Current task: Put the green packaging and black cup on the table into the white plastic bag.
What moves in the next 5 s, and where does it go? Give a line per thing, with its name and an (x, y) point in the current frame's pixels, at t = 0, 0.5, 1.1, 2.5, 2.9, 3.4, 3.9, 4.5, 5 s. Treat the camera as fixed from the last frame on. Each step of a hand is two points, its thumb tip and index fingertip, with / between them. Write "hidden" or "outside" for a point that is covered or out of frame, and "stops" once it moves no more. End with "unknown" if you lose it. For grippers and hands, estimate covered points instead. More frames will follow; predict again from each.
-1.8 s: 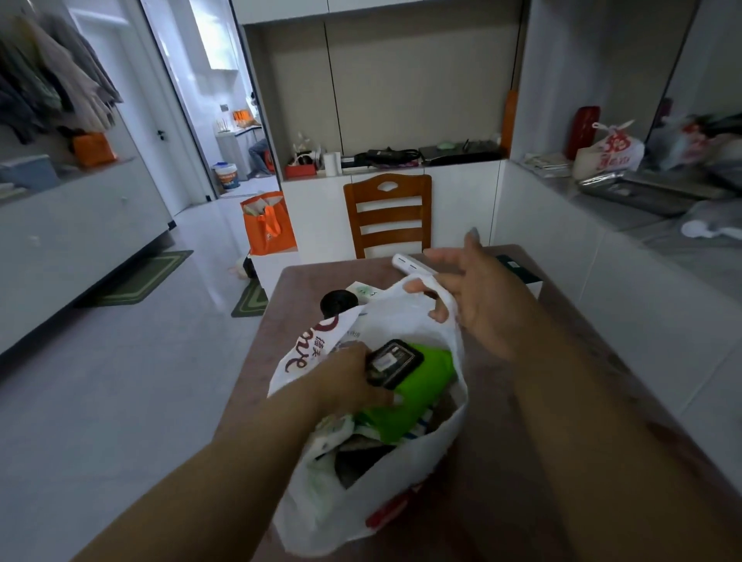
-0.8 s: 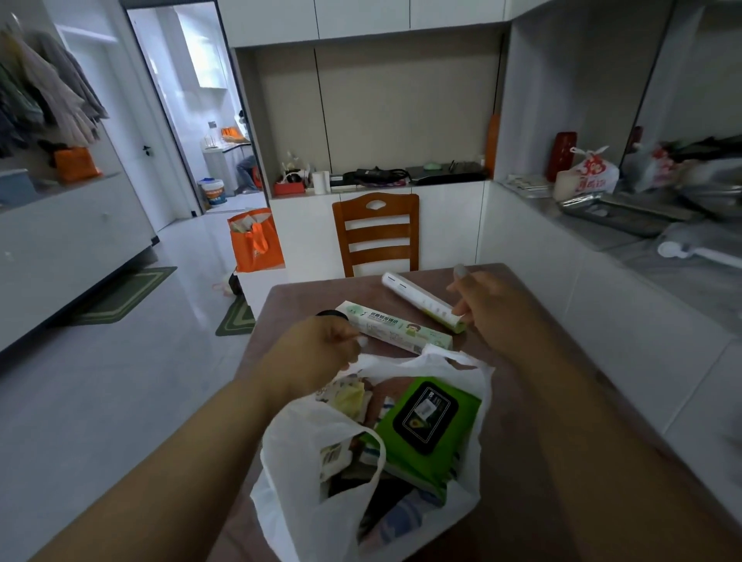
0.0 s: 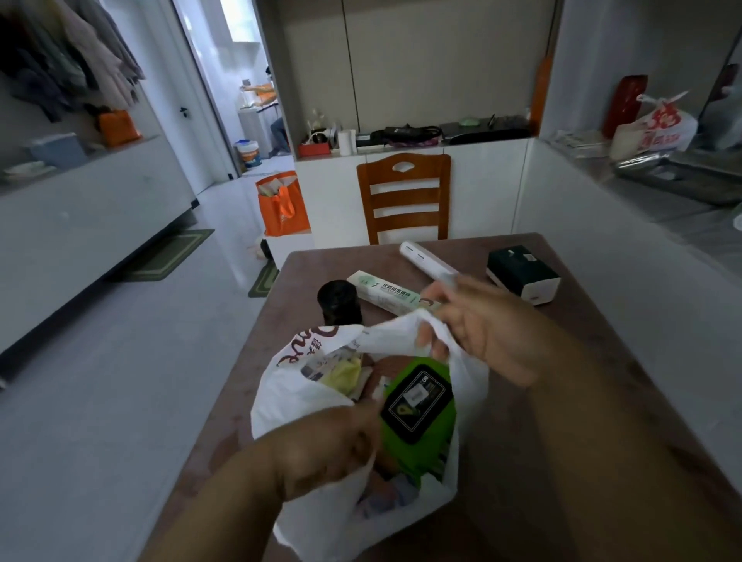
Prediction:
white plastic shopping bag: (365, 435) (419, 406) (442, 434) (458, 440) (458, 440) (458, 440) (458, 440) (458, 440) (440, 442)
black cup: (339, 304) (339, 304) (339, 304) (339, 304) (346, 309) (399, 315) (422, 263) (369, 458) (369, 458)
dark green and white box: (523, 275) (523, 275) (523, 275) (523, 275) (511, 269) (499, 283) (483, 203) (460, 393) (430, 403)
left hand: (394, 391)/(404, 417) (337, 210)/(366, 226) (443, 396)/(448, 310) (409, 257)/(395, 241) (372, 312)/(359, 277) (405, 313)/(399, 283) (429, 231)/(409, 207) (381, 378)/(330, 304) (348, 446)/(306, 395)
right hand: (435, 281)/(419, 304) (641, 187)/(563, 205) (479, 396)/(479, 309) (467, 238)/(491, 232) (497, 268)/(534, 253) (490, 285)/(515, 268) (480, 187)/(516, 160) (470, 395)/(499, 380) (430, 427)/(426, 363)

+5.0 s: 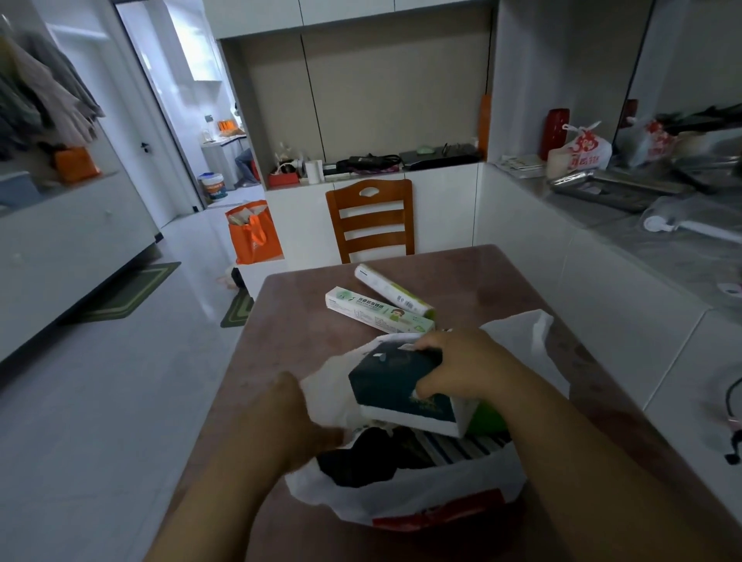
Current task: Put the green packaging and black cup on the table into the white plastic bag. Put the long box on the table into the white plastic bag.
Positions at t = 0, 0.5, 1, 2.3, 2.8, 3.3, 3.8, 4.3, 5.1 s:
white plastic shopping bag: (423, 440) (425, 435) (403, 406) (403, 406) (403, 406) (403, 406) (415, 431) (422, 433) (416, 417)
dark green and white box: (412, 388) (375, 386) (379, 383) (379, 383) (379, 383) (379, 383) (379, 383) (379, 383) hidden
long white and pale green box: (379, 313) (379, 313) (379, 313) (377, 314) (382, 312) (375, 229) (403, 259) (401, 313) (453, 401)
white cling film roll: (394, 292) (394, 292) (394, 292) (395, 301) (385, 287) (398, 222) (408, 243) (423, 274) (434, 375)
left hand: (346, 422)/(303, 386) (300, 298)/(300, 294) (348, 252)/(349, 268) (364, 297)/(384, 321) (351, 299)/(364, 326) (342, 254)/(356, 279) (324, 270)/(319, 286) (289, 265)/(316, 280) (267, 237)/(313, 264)
right hand: (412, 397)/(405, 349) (388, 367)/(381, 351) (398, 259)/(414, 258) (396, 308)/(409, 315) (387, 326)/(398, 296) (373, 265)/(387, 233) (405, 336)/(406, 259) (415, 382)/(426, 277) (534, 311)/(589, 292)

